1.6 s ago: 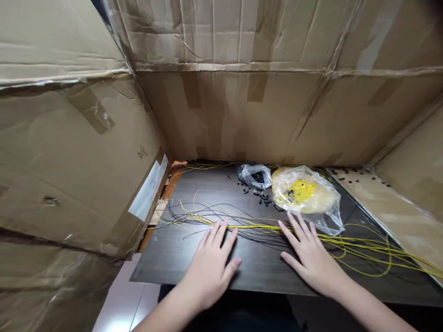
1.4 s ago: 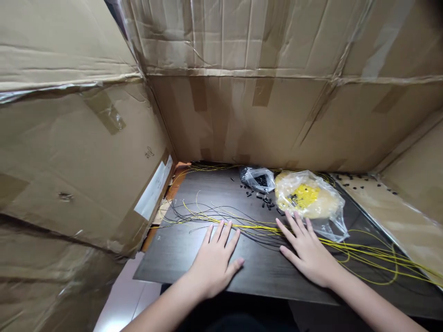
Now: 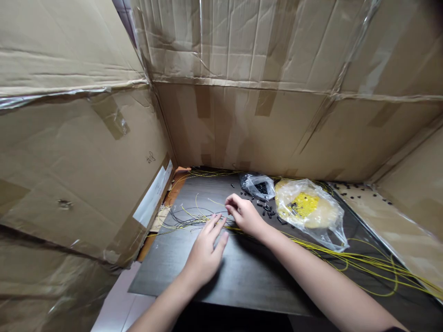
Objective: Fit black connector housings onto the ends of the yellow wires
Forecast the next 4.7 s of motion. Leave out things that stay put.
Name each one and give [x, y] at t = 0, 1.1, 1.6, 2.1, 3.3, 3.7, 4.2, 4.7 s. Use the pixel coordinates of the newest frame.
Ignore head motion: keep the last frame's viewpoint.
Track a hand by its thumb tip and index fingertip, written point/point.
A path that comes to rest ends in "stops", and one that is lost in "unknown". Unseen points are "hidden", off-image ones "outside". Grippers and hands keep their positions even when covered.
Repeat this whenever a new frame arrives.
single yellow wire: [263, 224] [277, 217] [283, 222] [286, 253] [258, 249] [249, 246] [249, 260] [250, 265]
left hand: [228, 234]/[229, 219] [185, 195]/[185, 198] [181, 195]/[180, 198] [188, 224]/[190, 231] [188, 230]/[190, 236] [192, 251]/[197, 253] [191, 254]/[195, 253] [185, 242]/[185, 246]
right hand: [228, 207]/[226, 207] [354, 222]/[350, 218] unknown

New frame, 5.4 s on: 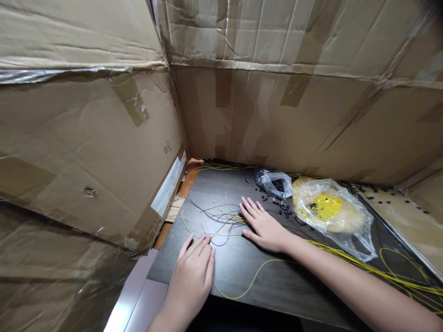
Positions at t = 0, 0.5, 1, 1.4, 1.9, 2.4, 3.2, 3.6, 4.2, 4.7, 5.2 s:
single yellow wire: [267, 261] [267, 263] [265, 261] [268, 263] [251, 265] [281, 242] [273, 248] [259, 244] [285, 237] [282, 238] [280, 243]
single black wire: hidden hidden hidden hidden hidden hidden hidden hidden hidden [257, 203] [259, 188]
left hand: [214, 254]/[217, 251] [193, 240]/[194, 242] [204, 248]/[205, 246] [196, 240]/[199, 243] [211, 229]/[216, 243] [227, 212]/[226, 224] [262, 205]/[264, 216] [252, 194]/[254, 206] [257, 203]/[254, 217] [262, 217]/[266, 222] [255, 219]/[255, 214]

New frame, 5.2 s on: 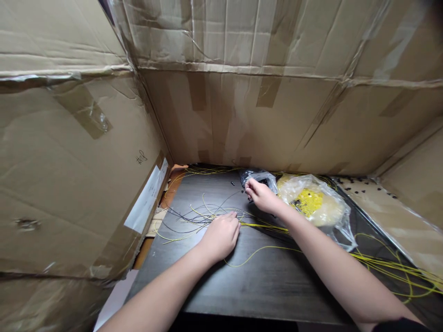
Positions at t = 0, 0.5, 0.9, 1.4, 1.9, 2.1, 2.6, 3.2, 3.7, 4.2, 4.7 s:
single yellow wire: [267, 247] [271, 245] [265, 237] [252, 239] [254, 248] [253, 248] [249, 249] [243, 253] [236, 219] [262, 209] [281, 212]
single black wire: [244, 192] [269, 183] [246, 203] [242, 214] [243, 213] [246, 215] [244, 213] [245, 214] [233, 215] [262, 210] [281, 213]
left hand: [240, 226]/[241, 220] [240, 221]/[241, 225] [225, 203]/[232, 215] [223, 199]/[224, 213] [238, 212]/[234, 228] [242, 215]/[240, 231] [242, 213]/[249, 214] [242, 214]/[246, 224] [210, 189]/[211, 193] [189, 183]/[191, 188] [181, 181]/[184, 186]
right hand: [247, 189]/[246, 192] [269, 180]/[272, 187] [265, 201]/[264, 209] [249, 223]/[248, 229] [246, 213]/[239, 210] [252, 210]/[247, 214] [240, 220]/[243, 235] [237, 226]/[243, 242] [244, 226]/[246, 235] [327, 212]/[327, 217] [396, 219]/[383, 219]

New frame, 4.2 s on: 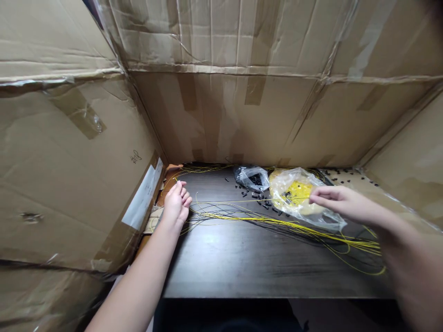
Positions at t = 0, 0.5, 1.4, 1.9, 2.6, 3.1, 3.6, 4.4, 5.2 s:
single yellow wire: [253, 200] [270, 202] [275, 205] [289, 209] [294, 224] [258, 245] [249, 240] [252, 257] [252, 253]
single black wire: [253, 201] [270, 203] [275, 206] [289, 210] [272, 228] [255, 244] [248, 240] [250, 255] [250, 253]
left hand: [183, 180]/[185, 185] [176, 179]/[179, 184] [169, 179]/[174, 182] [187, 181]/[187, 185] [291, 200]/[296, 193] [256, 205]/[250, 211] [238, 204]/[235, 208] [245, 213]/[245, 217] [243, 208]/[242, 212]
right hand: [310, 199]/[312, 204] [370, 201]/[361, 204] [389, 196]/[387, 210] [408, 199]/[412, 194] [315, 205]/[315, 208] [260, 204]/[263, 205] [252, 207]/[256, 210] [247, 216]/[248, 216] [250, 211]/[249, 208]

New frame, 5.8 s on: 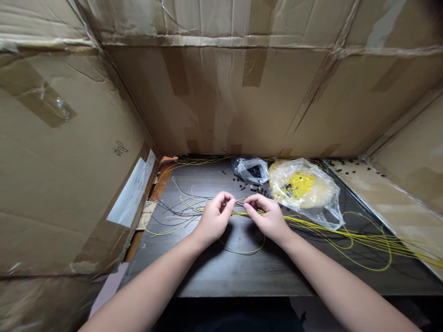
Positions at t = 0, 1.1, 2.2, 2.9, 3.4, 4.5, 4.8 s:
left hand: [236, 201]/[235, 206] [240, 208]/[239, 210] [239, 212]/[241, 213] [239, 209]/[240, 212] stops
right hand: [245, 206]/[244, 208] [246, 206]/[245, 208] [245, 204]/[246, 211] [245, 205]/[245, 207] [244, 205]/[245, 211] [289, 192]/[288, 185] [292, 191]/[290, 190]

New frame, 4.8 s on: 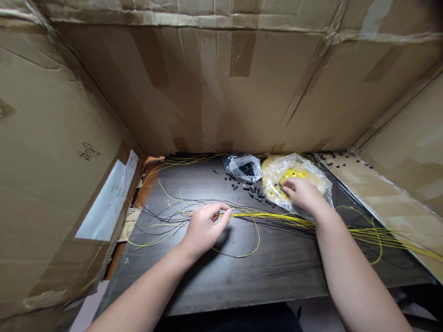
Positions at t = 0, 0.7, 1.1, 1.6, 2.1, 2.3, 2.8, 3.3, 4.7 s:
single yellow wire: [246, 256] [246, 254] [246, 254] [246, 255] [244, 257] [243, 258] [243, 259] [244, 260] [244, 266]
single black wire: [244, 256] [244, 254] [244, 254] [244, 255] [242, 258] [241, 258] [240, 259] [241, 260] [242, 266]
small black connector housing: hidden [280, 184] [281, 180] [267, 181] [243, 171] [242, 172] hidden hidden hidden
small black connector housing: hidden hidden hidden hidden hidden hidden [233, 184] [231, 184] [234, 212]
right hand: [286, 189]/[284, 188] [282, 185]/[280, 186] [283, 180]/[278, 180] [268, 182]/[266, 181] [245, 173]/[242, 173] [244, 176]/[242, 175] [237, 188]/[236, 188] [239, 188]/[233, 187] [237, 213]/[236, 213]

